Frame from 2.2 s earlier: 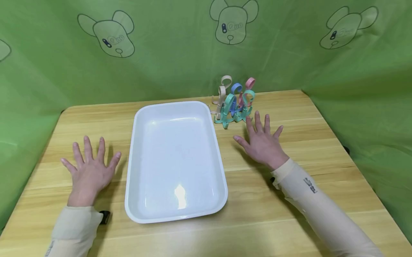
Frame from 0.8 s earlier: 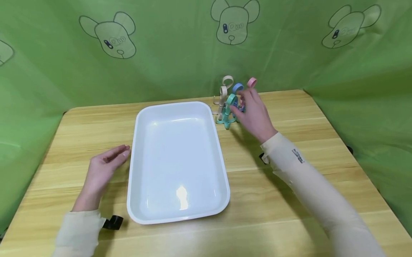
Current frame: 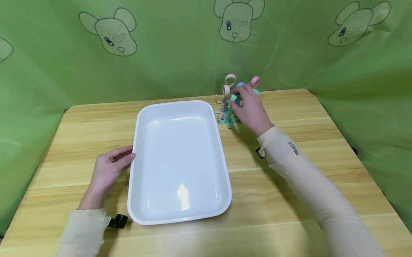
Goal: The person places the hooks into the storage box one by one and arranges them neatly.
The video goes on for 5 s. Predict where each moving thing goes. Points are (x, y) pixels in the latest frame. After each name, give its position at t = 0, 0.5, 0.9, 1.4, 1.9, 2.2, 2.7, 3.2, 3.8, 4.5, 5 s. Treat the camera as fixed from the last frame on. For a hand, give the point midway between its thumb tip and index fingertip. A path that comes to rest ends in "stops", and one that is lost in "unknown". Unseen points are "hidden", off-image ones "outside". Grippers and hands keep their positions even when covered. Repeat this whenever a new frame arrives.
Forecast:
green plastic hook: (230, 113) (229, 113) (230, 110) (231, 106) (210, 108) (193, 113) (181, 119) (174, 124) (166, 125) stops
right hand: (241, 97) (240, 98) (242, 95) (242, 90) (218, 92) (199, 98) (184, 104) (177, 108) (168, 112) (165, 115) (169, 111)

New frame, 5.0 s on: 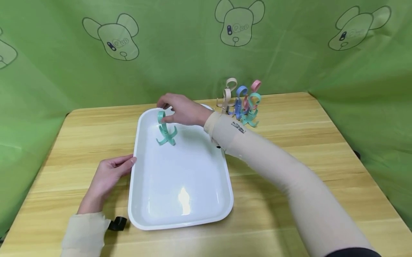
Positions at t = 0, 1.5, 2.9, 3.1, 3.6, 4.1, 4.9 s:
green plastic hook: (250, 111) (250, 111) (252, 111) (251, 112) (253, 113) (254, 114) (241, 114)
right hand: (170, 115) (250, 88) (266, 98) (266, 98) (266, 97) (266, 96) (248, 97)

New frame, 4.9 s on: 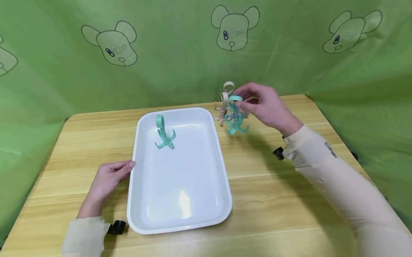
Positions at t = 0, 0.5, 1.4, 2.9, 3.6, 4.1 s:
green plastic hook: (236, 117) (217, 120) (196, 124) (198, 131) stops
right hand: (245, 100) (225, 104) (204, 110) (211, 114) (231, 100) (250, 91)

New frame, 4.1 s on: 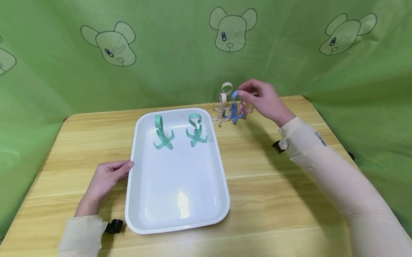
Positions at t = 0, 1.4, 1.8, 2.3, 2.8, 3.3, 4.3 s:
pink plastic hook: (244, 106) (246, 101) (246, 101) (246, 101) (252, 99) (259, 97) (258, 100)
right hand: (248, 92) (260, 86) (259, 88) (260, 88) (265, 84) (271, 81) (273, 84)

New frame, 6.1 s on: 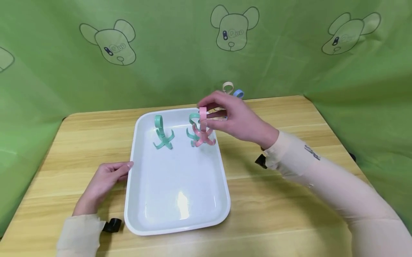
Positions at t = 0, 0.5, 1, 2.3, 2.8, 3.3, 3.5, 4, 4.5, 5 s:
pink plastic hook: (203, 128) (187, 138) (175, 146) (161, 159) stops
right hand: (210, 116) (193, 125) (180, 134) (164, 149) (164, 148) (169, 141) (172, 138) (185, 135) (201, 127) (217, 120)

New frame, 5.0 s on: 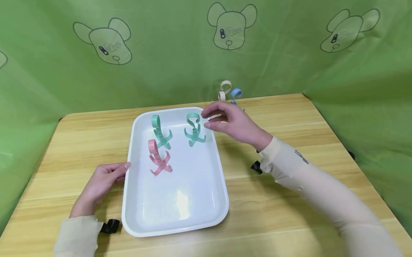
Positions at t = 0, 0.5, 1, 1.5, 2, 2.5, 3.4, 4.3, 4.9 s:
blue plastic hook: (234, 98) (234, 98) (234, 98) (234, 98) (234, 98) (233, 104) (237, 102) (244, 98) (239, 106)
right hand: (214, 119) (231, 107) (246, 91) (248, 89) (246, 92) (245, 94) (250, 90) (260, 85) (254, 92)

